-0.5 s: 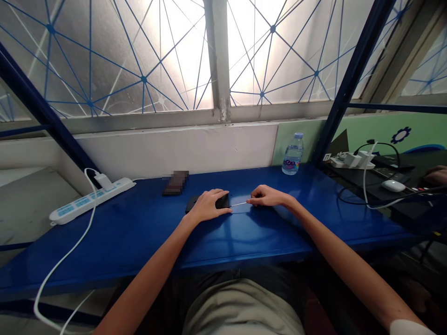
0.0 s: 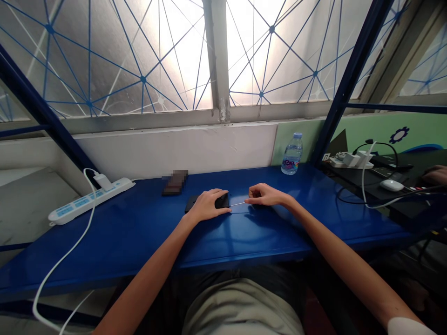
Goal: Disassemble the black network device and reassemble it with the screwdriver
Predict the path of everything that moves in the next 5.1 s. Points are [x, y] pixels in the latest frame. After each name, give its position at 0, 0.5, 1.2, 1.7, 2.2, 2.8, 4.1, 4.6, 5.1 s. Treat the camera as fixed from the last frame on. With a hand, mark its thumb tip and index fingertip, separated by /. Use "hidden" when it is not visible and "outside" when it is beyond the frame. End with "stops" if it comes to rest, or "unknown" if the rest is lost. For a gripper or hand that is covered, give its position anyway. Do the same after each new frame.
small screwdriver: [249, 202] [250, 202] [250, 201] [249, 201] [250, 202] [249, 201] [250, 203] [250, 200] [256, 188]
left hand: [233, 211]/[230, 193] [233, 211]/[230, 192] [233, 210]/[230, 193] [233, 211]/[230, 193] [232, 211]/[229, 193] [232, 210]/[229, 193] [232, 210]/[230, 193] [231, 204]/[233, 205] [234, 198]/[231, 187]
right hand: [246, 203]/[254, 201] [249, 212]/[255, 203] [248, 207]/[258, 204] [245, 204]/[257, 205] [249, 210]/[258, 205] [247, 201]/[255, 207] [247, 209]/[250, 204] [250, 202]/[254, 203] [256, 189]/[261, 192]

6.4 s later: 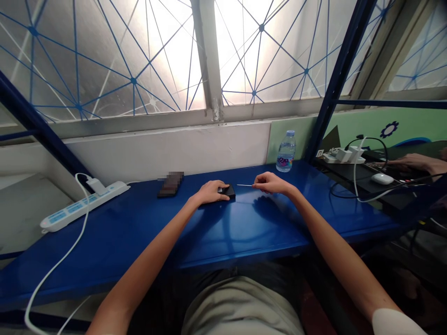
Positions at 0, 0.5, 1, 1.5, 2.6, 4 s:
black network device: [216, 195] [205, 206] [209, 204] [209, 207] [211, 202] [212, 201]
small screwdriver: [254, 185] [255, 185] [254, 186] [253, 188] [249, 196] [250, 195]
left hand: [230, 198]/[230, 186] [221, 197]/[213, 189] [202, 192]/[214, 189] [194, 206]/[220, 198] [202, 209]/[214, 193] [202, 208]/[215, 192]
right hand: [253, 187]/[258, 190] [255, 186]/[259, 190] [254, 188]/[259, 191] [252, 189]/[258, 192] [248, 197]/[255, 201] [247, 198]/[255, 202]

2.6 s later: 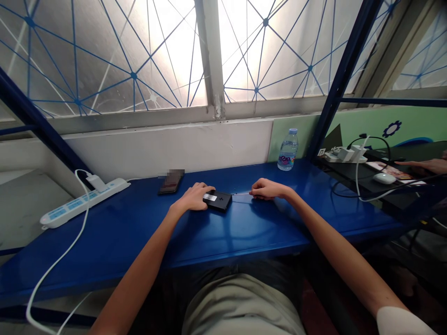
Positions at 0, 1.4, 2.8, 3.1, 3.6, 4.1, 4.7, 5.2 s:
left hand: [203, 206]/[215, 191] [203, 206]/[216, 190] [233, 214]/[228, 194] stops

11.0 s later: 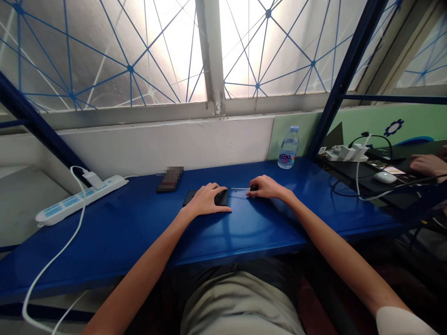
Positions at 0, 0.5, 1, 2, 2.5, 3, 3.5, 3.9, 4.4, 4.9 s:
small screwdriver: [249, 188] [249, 189] [250, 185] [246, 198] stops
left hand: [232, 211]/[228, 189] [236, 203]/[233, 194] [236, 201]/[233, 194] [229, 210]/[227, 191] [230, 210]/[227, 191] [230, 210]/[227, 191] [230, 210]/[227, 191] [229, 206]/[225, 189] stops
right hand: [247, 195]/[251, 193] [247, 194]/[251, 194] [248, 191]/[254, 192] [244, 201]/[255, 204] [244, 201]/[255, 205] [244, 202]/[255, 205] [244, 202]/[255, 206] [246, 203]/[254, 201] [244, 195]/[248, 195] [246, 203]/[250, 196]

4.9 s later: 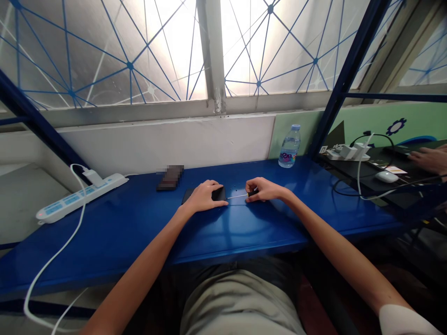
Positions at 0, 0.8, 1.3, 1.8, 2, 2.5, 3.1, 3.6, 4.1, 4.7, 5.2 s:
right hand: [246, 202]/[250, 195] [247, 204]/[252, 196] [242, 198]/[250, 196] [242, 195]/[250, 195] [244, 200]/[253, 198] [244, 203]/[253, 197] [244, 196]/[256, 198] [245, 203]/[252, 198] [245, 199]/[255, 197] [243, 191]/[253, 197] [244, 200]/[255, 197]

